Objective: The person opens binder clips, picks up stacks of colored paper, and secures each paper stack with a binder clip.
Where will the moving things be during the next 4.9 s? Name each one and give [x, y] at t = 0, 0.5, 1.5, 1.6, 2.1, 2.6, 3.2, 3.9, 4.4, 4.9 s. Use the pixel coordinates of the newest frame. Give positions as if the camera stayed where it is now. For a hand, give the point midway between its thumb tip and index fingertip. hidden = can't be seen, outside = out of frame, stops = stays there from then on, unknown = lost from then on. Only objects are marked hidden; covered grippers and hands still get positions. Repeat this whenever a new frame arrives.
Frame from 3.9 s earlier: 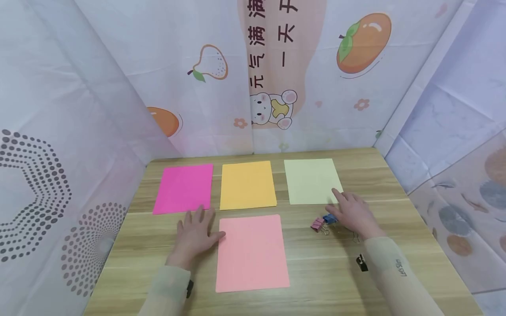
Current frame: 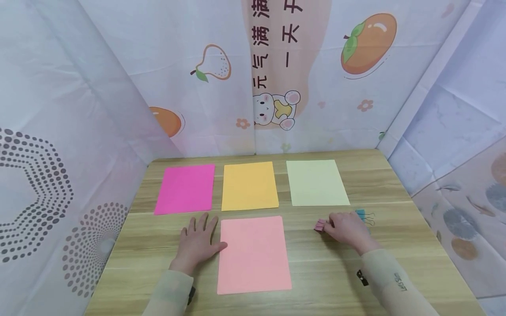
right hand: [331, 230] [330, 230] [327, 230] [326, 230] [324, 230] [322, 229] [320, 230] stops

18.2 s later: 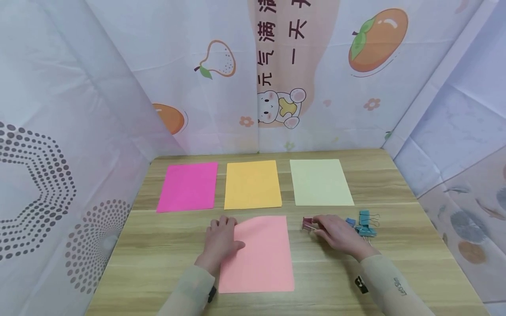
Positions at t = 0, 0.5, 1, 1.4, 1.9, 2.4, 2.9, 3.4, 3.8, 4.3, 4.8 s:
pink binder clip: [308, 223] [308, 223] [307, 223] [308, 223] [307, 223] [306, 224] [304, 224] [301, 224] [301, 224] stops
light pink paper stack: [256, 254] [256, 254] [257, 254] [258, 254] [257, 254] [256, 253] [259, 252] [262, 252] [263, 252] stops
left hand: [238, 237] [236, 239] [235, 235] [234, 233] [223, 229] [222, 234] [228, 233] [230, 233] [231, 232] [233, 233] [236, 231]
right hand: [313, 229] [313, 227] [312, 229] [313, 229] [312, 229] [312, 230] [309, 230] [307, 229] [306, 229] stops

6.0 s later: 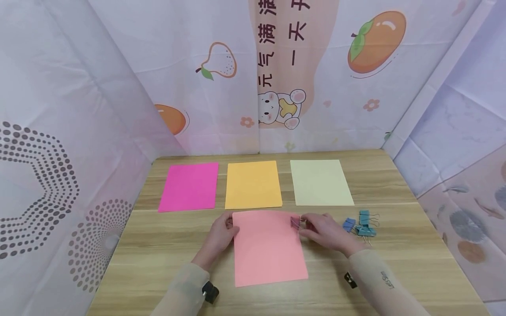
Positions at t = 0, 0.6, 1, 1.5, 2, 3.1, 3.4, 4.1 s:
left hand: [236, 225] [234, 221] [233, 220] [233, 220] [230, 220] [216, 212] [210, 211] [207, 214]
right hand: [298, 229] [299, 227] [299, 227] [299, 227] [299, 223] [309, 218] [312, 218] [320, 217]

